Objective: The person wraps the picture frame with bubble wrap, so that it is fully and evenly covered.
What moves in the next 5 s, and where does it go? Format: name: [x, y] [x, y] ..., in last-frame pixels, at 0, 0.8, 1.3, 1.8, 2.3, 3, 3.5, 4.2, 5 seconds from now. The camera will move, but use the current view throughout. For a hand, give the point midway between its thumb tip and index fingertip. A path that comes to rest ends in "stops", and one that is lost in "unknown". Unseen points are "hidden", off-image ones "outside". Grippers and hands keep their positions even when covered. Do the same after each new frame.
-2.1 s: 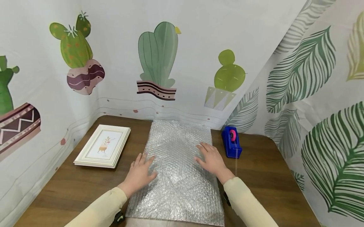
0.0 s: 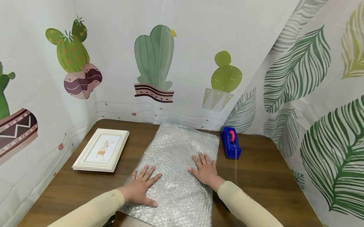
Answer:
clear bubble wrap sheet: [176, 172] [173, 171] [173, 171] [172, 171] [170, 172] [170, 173] stops
left hand: [160, 189] [154, 186] [158, 179] [161, 185] [156, 186] [155, 187] unknown

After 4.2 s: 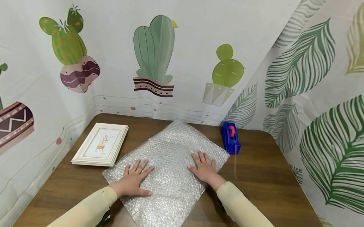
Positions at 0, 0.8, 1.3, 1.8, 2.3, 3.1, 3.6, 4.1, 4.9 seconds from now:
white picture frame with deer print: [102, 144] [102, 144] [102, 144] [102, 144] [102, 144] [102, 144] [102, 144] [102, 143] [114, 140]
left hand: [153, 180] [134, 154] [107, 144] [89, 142] [81, 145] [77, 149] unknown
right hand: [191, 160] [193, 144] [174, 139] [152, 145] [134, 151] [117, 158] [112, 159] [113, 157] [130, 150]

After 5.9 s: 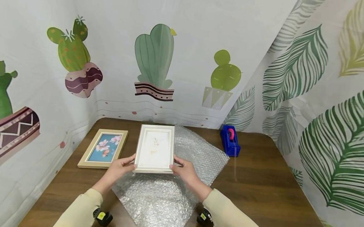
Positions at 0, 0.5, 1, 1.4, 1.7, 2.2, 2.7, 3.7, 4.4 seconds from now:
white picture frame with deer print: [155, 148] [165, 155] [170, 161] [172, 163] stops
left hand: [136, 161] [147, 167] [153, 173] [155, 175] [156, 176] [156, 176] [156, 177] [159, 171] [158, 172]
right hand: [172, 161] [181, 169] [187, 176] [188, 177] [189, 178] [189, 179] [189, 179] [179, 214] [177, 223]

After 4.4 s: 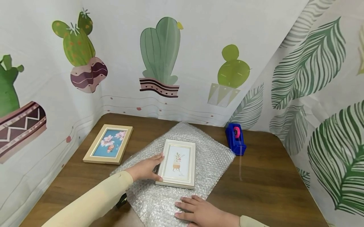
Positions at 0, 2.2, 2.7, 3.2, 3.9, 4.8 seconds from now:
clear bubble wrap sheet: [173, 173] [176, 167] stops
left hand: [162, 170] [165, 155] [158, 170] [157, 166] [180, 172] [180, 172]
right hand: [180, 221] [184, 167] [184, 162] [184, 163] [184, 161] [180, 169]

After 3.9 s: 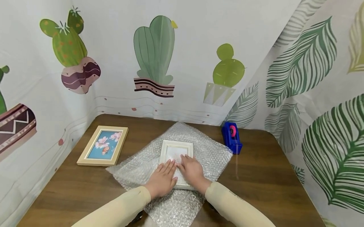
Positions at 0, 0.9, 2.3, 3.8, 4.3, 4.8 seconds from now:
right hand: [180, 161] [177, 169] [177, 170] [189, 126] [181, 126] [181, 138]

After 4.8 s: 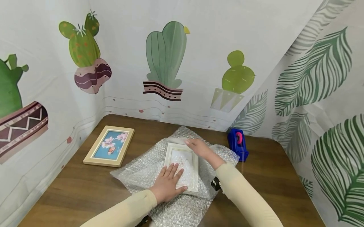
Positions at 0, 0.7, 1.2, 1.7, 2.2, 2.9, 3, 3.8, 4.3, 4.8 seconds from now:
right hand: [187, 142] [182, 158] [181, 164] [181, 165] [181, 164] [209, 149] [212, 150] [222, 155] [220, 147] [202, 141]

